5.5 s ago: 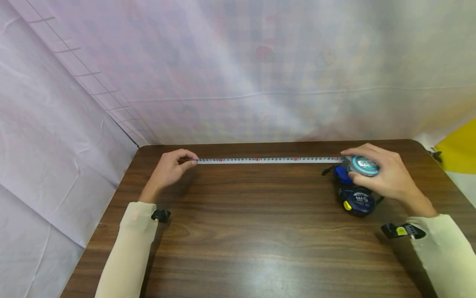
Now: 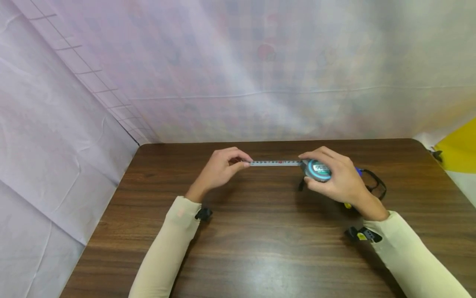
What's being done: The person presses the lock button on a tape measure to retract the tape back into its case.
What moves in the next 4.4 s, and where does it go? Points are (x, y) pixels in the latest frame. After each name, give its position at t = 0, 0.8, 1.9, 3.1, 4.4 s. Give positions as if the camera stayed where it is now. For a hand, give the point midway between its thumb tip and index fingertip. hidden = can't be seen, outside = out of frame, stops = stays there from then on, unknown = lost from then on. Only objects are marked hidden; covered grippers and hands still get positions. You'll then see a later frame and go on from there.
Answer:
teal and silver tape measure: (318, 171) (309, 175) (305, 178) (293, 187) (291, 192)
left hand: (257, 162) (266, 167) (271, 170) (281, 179) (282, 180)
right hand: (308, 167) (299, 172) (296, 175) (285, 184) (284, 191)

